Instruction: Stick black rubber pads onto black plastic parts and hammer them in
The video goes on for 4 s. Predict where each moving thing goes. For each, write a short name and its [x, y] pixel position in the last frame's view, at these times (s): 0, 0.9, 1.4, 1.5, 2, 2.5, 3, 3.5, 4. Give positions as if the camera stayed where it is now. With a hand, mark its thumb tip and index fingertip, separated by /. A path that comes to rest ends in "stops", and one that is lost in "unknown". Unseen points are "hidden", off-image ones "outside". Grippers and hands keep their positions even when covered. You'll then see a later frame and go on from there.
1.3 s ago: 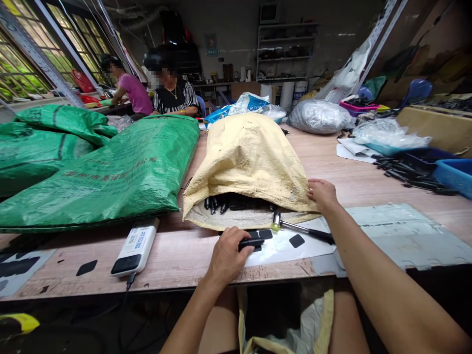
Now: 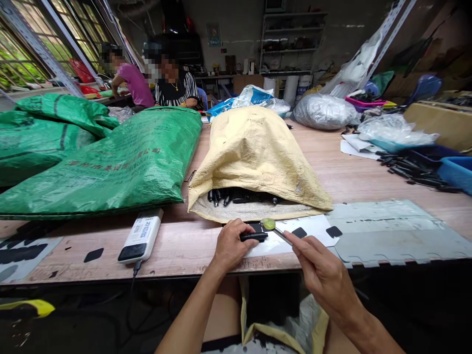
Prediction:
small mallet with yellow tip and black handle: [302, 253] [334, 228] [334, 228] [336, 228] [339, 228] [341, 226] [337, 225] [323, 230] [290, 250]
long black plastic part: [252, 236] [252, 236] [300, 320] [287, 306] hidden hidden hidden hidden hidden
long black plastic part: hidden hidden hidden hidden hidden [232, 197] [247, 215] [253, 232] [249, 234]
left hand: [254, 240]/[255, 236] [256, 240]/[254, 235] [301, 335]/[303, 319] [286, 314]/[287, 304] [311, 334]/[309, 310] [240, 206]/[239, 199] [243, 220]/[244, 214] [251, 236]/[252, 230] [253, 236]/[253, 232]
right hand: [298, 254]/[284, 232] [317, 224]/[309, 216] [317, 225]/[310, 216] [316, 225]/[310, 217] [317, 224]/[311, 216] [317, 225]/[311, 216] [317, 224]/[312, 216] [310, 227]/[302, 220] [286, 247]/[268, 230]

